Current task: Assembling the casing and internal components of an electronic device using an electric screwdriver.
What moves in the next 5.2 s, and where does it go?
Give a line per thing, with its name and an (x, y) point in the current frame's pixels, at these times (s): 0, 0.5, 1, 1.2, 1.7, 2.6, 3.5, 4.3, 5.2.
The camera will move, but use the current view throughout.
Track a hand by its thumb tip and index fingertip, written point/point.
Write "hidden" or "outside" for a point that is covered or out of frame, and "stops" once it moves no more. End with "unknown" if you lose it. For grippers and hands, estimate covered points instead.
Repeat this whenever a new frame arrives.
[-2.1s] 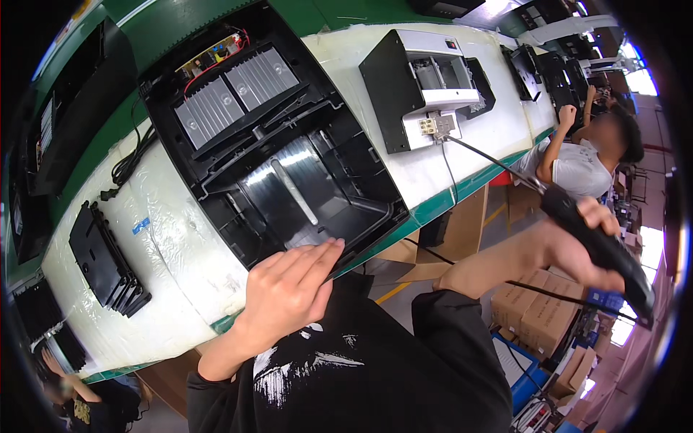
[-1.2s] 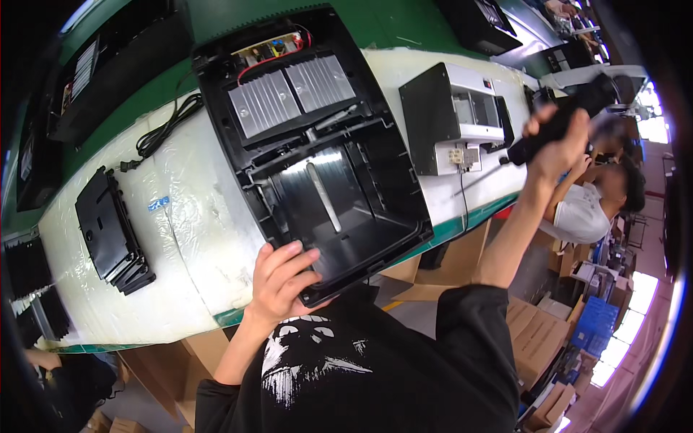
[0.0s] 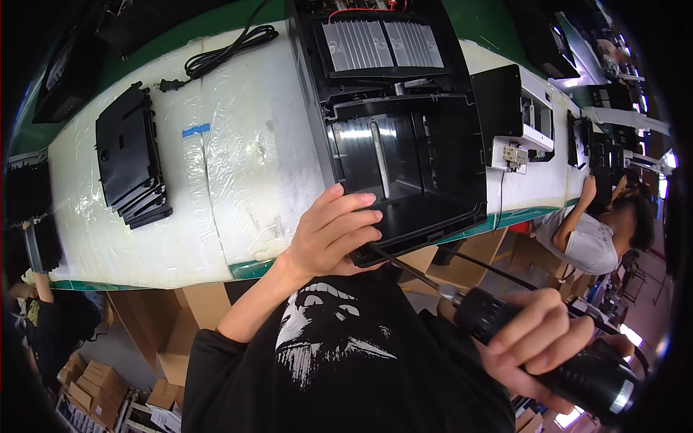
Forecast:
black electric screwdriver: (536, 349) (505, 347) (466, 339) (460, 342) (445, 347) (498, 337) (517, 186) stops
black device casing with heat sinks: (390, 124) (390, 122) (390, 120) (392, 120) (392, 118) (390, 116) (390, 131) (407, 102) hidden
left hand: (379, 250)/(372, 234) (382, 251)/(373, 234) (390, 257)/(375, 238) (392, 259)/(377, 240) (392, 258)/(377, 237) (385, 254)/(377, 237) (286, 165)/(277, 129) (296, 90)/(293, 83) outside
right hand: (551, 430)/(630, 334) (483, 394)/(489, 330) (414, 348)/(427, 332) (407, 353)/(423, 340) (406, 362)/(410, 348) (476, 373)/(474, 326) (516, 176)/(526, 186) (490, 217)/(472, 173) (333, 157)/(353, 132)

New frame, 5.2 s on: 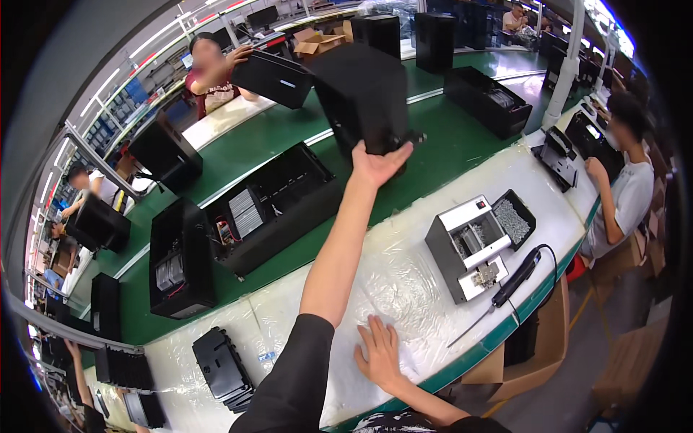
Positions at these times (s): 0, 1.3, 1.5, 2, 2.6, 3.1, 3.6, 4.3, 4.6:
black device casing with heat sinks: (363, 97) (338, 233) stops
black device casing with heat sinks: (271, 206) (286, 203) (296, 221) (330, 308) (334, 313) (304, 336) (328, 326) (341, 327) (341, 324)
bundled black power cord: hidden hidden hidden (276, 390) (309, 422) (369, 349) (413, 328) (429, 358) (439, 353)
left hand: (367, 135)/(395, 133) (254, 237)/(251, 225) (275, 258)/(269, 242) (373, 432)/(381, 421) (317, 430)/(312, 414) (323, 384)/(321, 375) (349, 401)/(338, 390) (415, 396)/(402, 375) (416, 395)/(399, 375)
right hand: (360, 350)/(366, 330) (354, 343)/(355, 326) (358, 343)/(361, 324) (381, 321)/(402, 282) (387, 308)/(391, 263) (377, 369)/(359, 351) (419, 327)/(409, 330) (443, 383)/(429, 383) (454, 386)/(437, 383)

